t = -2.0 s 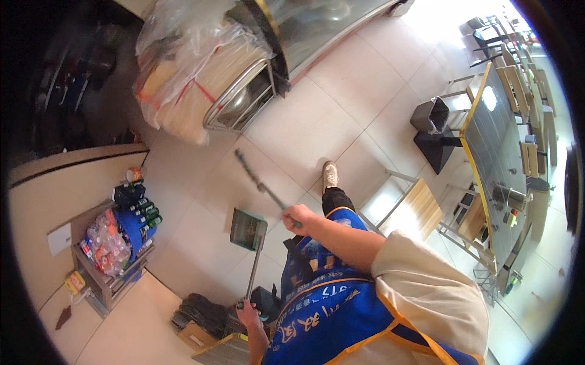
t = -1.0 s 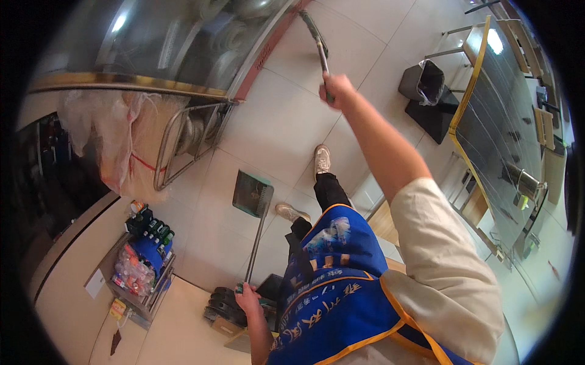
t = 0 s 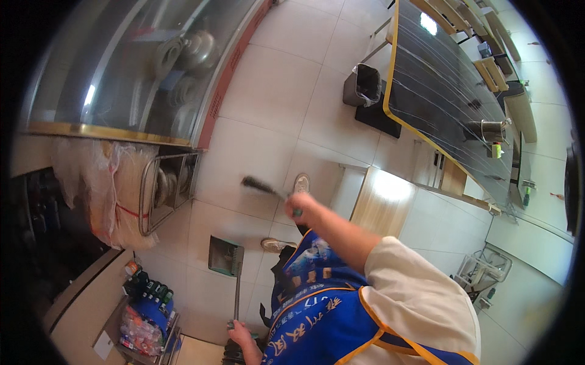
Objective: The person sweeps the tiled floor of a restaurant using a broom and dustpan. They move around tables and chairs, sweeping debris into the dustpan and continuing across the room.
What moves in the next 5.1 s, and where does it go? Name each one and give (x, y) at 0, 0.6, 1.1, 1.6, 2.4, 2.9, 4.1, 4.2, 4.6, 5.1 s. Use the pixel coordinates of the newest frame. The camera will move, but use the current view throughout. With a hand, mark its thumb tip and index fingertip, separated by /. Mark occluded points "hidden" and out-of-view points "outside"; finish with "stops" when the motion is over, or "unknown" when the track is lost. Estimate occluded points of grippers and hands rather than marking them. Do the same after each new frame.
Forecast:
green broom with metal handle: (263, 186) (296, 46) (339, 141) (348, 139) (396, 151) (346, 132) (354, 63) (351, 59) (332, 15) (334, 39)
green long-handled dustpan: (226, 257) (245, 160) (288, 84) (304, 100) (306, 109) (317, 73) (297, 5) (300, 6) (302, 16) (278, 65)
left hand: (233, 321)/(237, 323) (220, 256)/(220, 257) (214, 159)/(212, 149) (242, 107)/(243, 101) (239, 93)/(239, 89) (235, 61)/(234, 60) (234, 23)/(231, 22) (241, 26)/(237, 25) (263, 50)/(257, 47) (263, 136)/(254, 134)
right hand: (286, 202)/(288, 204) (310, 95)/(310, 95) (320, 211)/(320, 215) (304, 185)/(301, 189) (350, 143)/(346, 145) (294, 168)/(290, 172) (318, 83)/(315, 84) (318, 76)/(315, 75) (319, 36)/(322, 36) (323, 66)/(326, 67)

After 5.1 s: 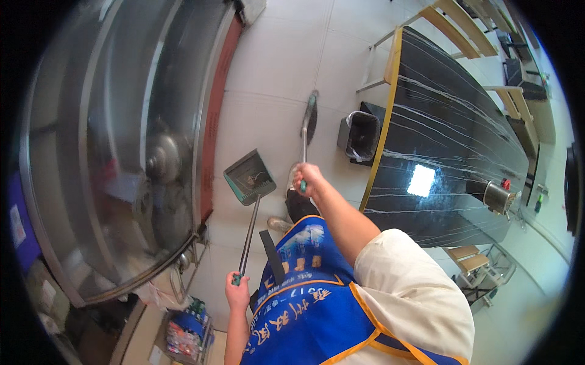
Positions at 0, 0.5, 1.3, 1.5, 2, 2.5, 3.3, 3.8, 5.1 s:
green broom with metal handle: (310, 121) (262, 209) (295, 29) (286, 53) (233, 196) (255, 47) (215, 136) (210, 151) outside
green long-handled dustpan: (250, 178) (243, 245) (243, 208) (243, 210) (233, 236) (228, 206) (236, 199) (245, 219) (269, 15)
left hand: (245, 279)/(239, 276) (256, 304)/(249, 302) (250, 306)/(245, 304) (249, 300)/(245, 298) (242, 299)/(239, 298) (236, 280)/(229, 279) (253, 273)/(250, 272) (256, 278)/(251, 281) (230, 75)/(220, 74)
right hand: (298, 169)/(299, 173) (292, 246)/(295, 250) (303, 94)/(304, 91) (300, 132)/(303, 118) (245, 217)/(247, 217) (272, 51)/(271, 50) (246, 162)/(250, 167) (222, 157)/(224, 156) outside

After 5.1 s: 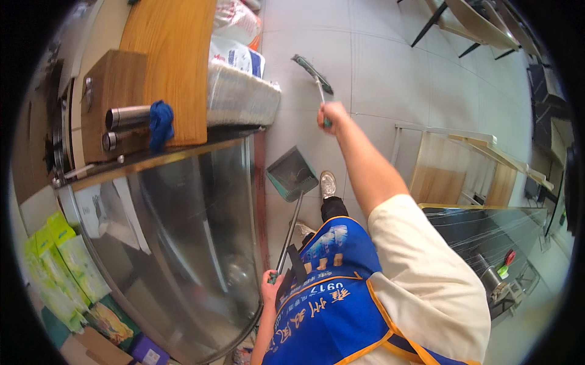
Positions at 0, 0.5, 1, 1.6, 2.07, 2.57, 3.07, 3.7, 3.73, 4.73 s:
green broom with metal handle: (315, 77) (356, 151) (360, 191) (332, 50) (387, 181) (373, 99) (372, 72) (380, 91) (374, 78) (452, 114)
green long-handled dustpan: (292, 174) (312, 126) (326, 63) (307, 4) (328, 28) (333, 6) outside (331, 7) (332, 7) outside
left hand: (282, 276)/(274, 272) (255, 216)/(254, 212) (246, 119)/(244, 116) (209, 72)/(207, 68) (232, 62)/(232, 61) (235, 29)/(235, 27) (237, 7)/(236, 6) (243, 14)/(242, 13) (243, 14)/(242, 13) outside
right hand: (323, 107)/(324, 111) (359, 241)/(361, 248) (338, 212)/(338, 219) (306, 115)/(306, 122) (338, 226)/(333, 231) (308, 99)/(309, 100) (323, 125)/(326, 129) (318, 97)/(318, 98) (308, 87)/(308, 88) (414, 92)/(410, 90)

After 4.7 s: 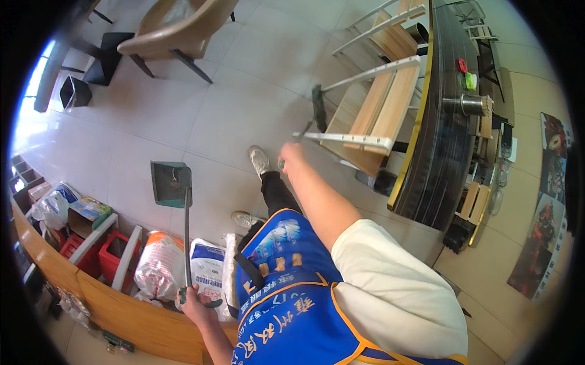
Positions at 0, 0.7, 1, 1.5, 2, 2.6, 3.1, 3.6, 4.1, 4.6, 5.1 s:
green broom with metal handle: (318, 111) (324, 116) (266, 90) (289, 51) (362, 68) (311, 49) (265, 66) (175, 177) (234, 69) (258, 34) (170, 129)
green long-handled dustpan: (172, 184) (190, 112) (181, 116) (169, 122) (193, 117) (191, 105) (167, 156) (148, 231) (152, 197) (176, 188) (156, 200)
left hand: (190, 288)/(186, 286) (188, 239)/(184, 238) (179, 248)/(177, 248) (179, 237)/(178, 240) (174, 205)/(179, 208) (178, 205)/(178, 207) (197, 265)/(196, 266) (207, 308)/(204, 308) (195, 293)/(195, 291) (203, 280)/(202, 280) (214, 291)/(213, 289)
right hand: (284, 150)/(280, 153) (291, 121)/(290, 121) (219, 162)/(217, 162) (246, 129)/(249, 134) (331, 80)/(328, 79) (259, 95)/(258, 94) (273, 144)/(271, 147) (230, 233)/(231, 233) (274, 134)/(278, 136) (268, 64)/(271, 65) (201, 199)/(202, 199)

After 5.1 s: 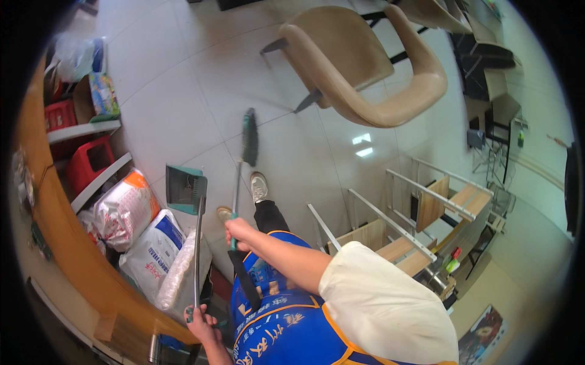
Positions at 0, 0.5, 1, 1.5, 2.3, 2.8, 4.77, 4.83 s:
green broom with metal handle: (249, 141) (256, 101) (167, 137) (247, 71) (147, 105) (222, 228) (192, 257) (186, 256)
green long-handled dustpan: (186, 190) (175, 210) (190, 244) (180, 216) (177, 228) (224, 279) (240, 274) (239, 273)
left hand: (195, 310)/(193, 306) (215, 323)/(211, 320) (230, 323)/(225, 321) (224, 304)/(220, 302) (266, 301)/(265, 299) (304, 312)/(303, 312) (312, 296)/(315, 293) (310, 296)/(314, 292)
right hand: (226, 225)/(228, 228) (267, 198)/(268, 202) (208, 196)/(211, 199) (234, 129)/(233, 130) (203, 158)/(206, 163) (250, 225)/(250, 226) (206, 251)/(204, 250) (196, 248)/(194, 247)

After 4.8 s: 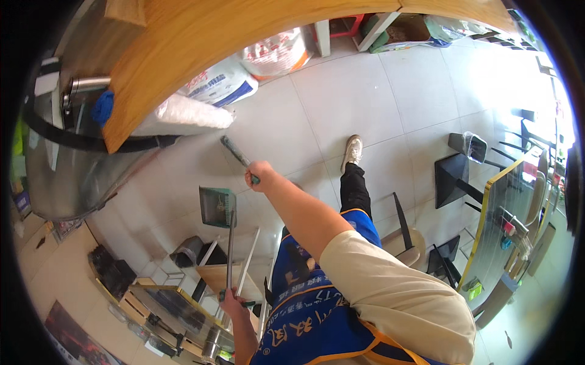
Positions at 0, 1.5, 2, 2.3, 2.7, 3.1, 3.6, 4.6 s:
green broom with metal handle: (236, 152) (249, 127) (247, 128) (235, 136) (254, 110) (259, 100) (326, 78) (405, 56)
green long-handled dustpan: (218, 207) (250, 188) (232, 203) (233, 197) (236, 184) (236, 176) (255, 156) (335, 104)
left hand: (227, 290)/(229, 290) (259, 278)/(257, 277) (248, 279)/(247, 279) (245, 278)/(244, 278) (243, 273)/(241, 272) (238, 265)/(235, 262) (246, 252)/(243, 251) (311, 217)/(304, 215)
right hand: (247, 166)/(250, 167) (273, 155)/(277, 157) (264, 160)/(265, 159) (259, 173)/(260, 168) (282, 125)/(284, 128) (282, 132)/(286, 134) (350, 106)/(354, 110) (410, 92)/(412, 93)

